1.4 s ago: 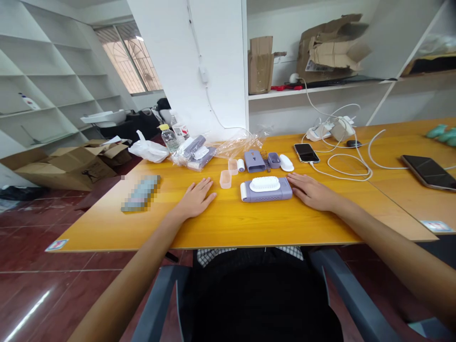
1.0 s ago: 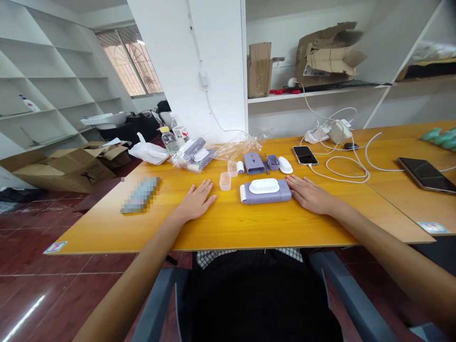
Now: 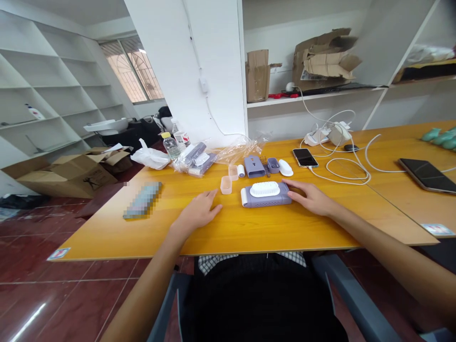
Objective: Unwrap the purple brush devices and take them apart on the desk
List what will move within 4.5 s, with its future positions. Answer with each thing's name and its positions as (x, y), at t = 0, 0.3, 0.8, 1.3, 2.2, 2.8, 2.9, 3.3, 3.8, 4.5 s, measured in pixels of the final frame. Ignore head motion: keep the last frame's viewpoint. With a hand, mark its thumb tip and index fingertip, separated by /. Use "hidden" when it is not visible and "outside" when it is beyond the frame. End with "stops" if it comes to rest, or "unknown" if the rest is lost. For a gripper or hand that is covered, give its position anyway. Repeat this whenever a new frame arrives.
purple brush body with white bristles: (266, 194) (263, 195) (253, 202) (256, 201) stops
small white roller head: (244, 197) (241, 198) (231, 206) (234, 204) stops
purple end piece: (286, 193) (284, 194) (274, 198) (277, 197) stops
left hand: (220, 205)/(218, 191) (225, 203)/(223, 184) (242, 220)/(241, 192) (240, 218)/(238, 192) (233, 216)/(237, 195) (235, 216)/(238, 195) (234, 215)/(238, 195) (234, 219)/(237, 200) (234, 215)/(240, 194) (239, 216)/(240, 196)
right hand: (287, 193)/(279, 180) (278, 208)/(273, 182) (267, 214)/(262, 191) (270, 214)/(263, 189) stops

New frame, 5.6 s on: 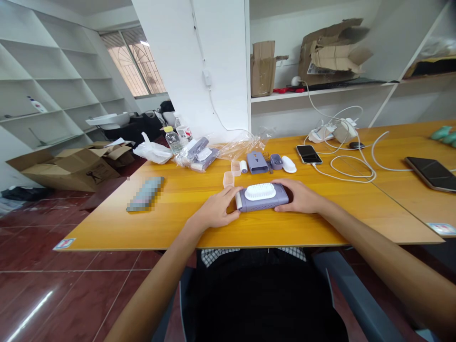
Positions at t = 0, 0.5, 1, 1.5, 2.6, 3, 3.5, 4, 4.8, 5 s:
purple brush body with white bristles: (261, 197) (263, 197) (263, 194) (263, 195) (262, 195) (263, 195) (259, 191) (260, 192) (259, 182) (260, 183)
small white roller head: (239, 200) (241, 202) (241, 198) (241, 199) (240, 199) (241, 198) (238, 195) (239, 195) (240, 185) (241, 186)
purple end piece: (283, 194) (286, 193) (285, 192) (285, 192) (285, 192) (285, 192) (280, 189) (280, 189) (277, 180) (278, 181)
left hand: (238, 213)/(244, 189) (244, 214)/(245, 191) (242, 207)/(241, 191) (243, 210)/(240, 195) (243, 207)/(242, 190) (243, 207)/(242, 191) (240, 206)/(239, 191) (242, 205)/(239, 190) (242, 193)/(242, 179) (241, 192)/(242, 181)
right hand: (275, 209)/(269, 185) (275, 210)/(268, 183) (273, 209)/(269, 182) (274, 209)/(269, 183) (273, 209)/(269, 182) (273, 207)/(269, 184) (267, 207)/(266, 180) (267, 205)/(266, 181) (265, 195)/(265, 172) (266, 196)/(265, 173)

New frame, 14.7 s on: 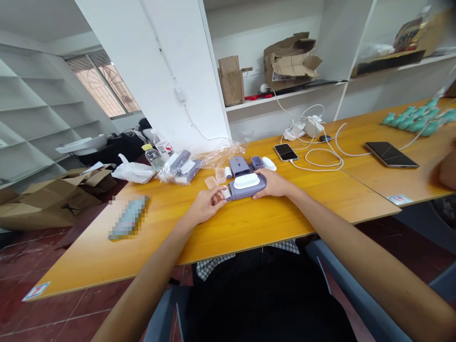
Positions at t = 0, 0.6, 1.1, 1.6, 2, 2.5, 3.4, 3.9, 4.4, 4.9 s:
clear plastic cap: (211, 181) (211, 181) (213, 194) (217, 194) stops
left hand: (225, 201)/(228, 190) (227, 201)/(226, 191) (222, 201)/(218, 190) (223, 200)/(223, 189) (212, 199)/(214, 185) (212, 200)/(210, 190) stops
right hand: (254, 199)/(252, 176) (253, 200)/(251, 177) (253, 200)/(250, 177) (253, 198)/(251, 176) (259, 198)/(256, 172) (274, 192)/(275, 179) (274, 192)/(274, 180) (273, 193)/(273, 180) (272, 194)/(270, 180) (260, 194)/(254, 175)

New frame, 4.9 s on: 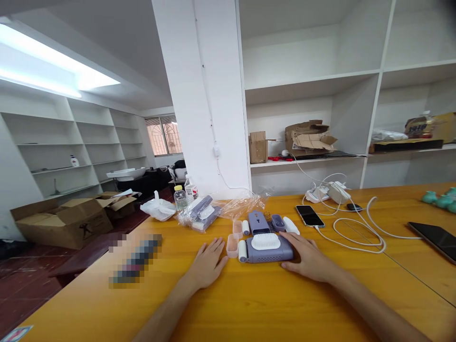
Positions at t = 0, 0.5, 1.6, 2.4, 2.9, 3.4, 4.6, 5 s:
purple brush body with white bristles: (268, 248) (274, 257) (270, 265) (270, 257) (266, 261) (264, 261) (264, 259) (261, 258)
small white roller head: (242, 250) (242, 251) (251, 248) stops
purple end piece: (288, 248) (296, 256) (294, 266) (293, 258) (290, 264) (288, 265) (288, 264) (296, 255)
left hand: (227, 258)/(227, 243) (239, 261)/(239, 265) (255, 289)/(256, 278) (255, 289)/(257, 272) (255, 285)/(253, 271) (251, 281)/(251, 270) (250, 277)/(251, 268) (249, 277)/(248, 268)
right hand: (284, 263)/(277, 235) (294, 274)/(286, 244) (290, 288)/(283, 252) (286, 277)/(281, 246) (288, 289)/(279, 251) (291, 282)/(283, 258) (287, 273)/(279, 259) (298, 263)/(292, 253)

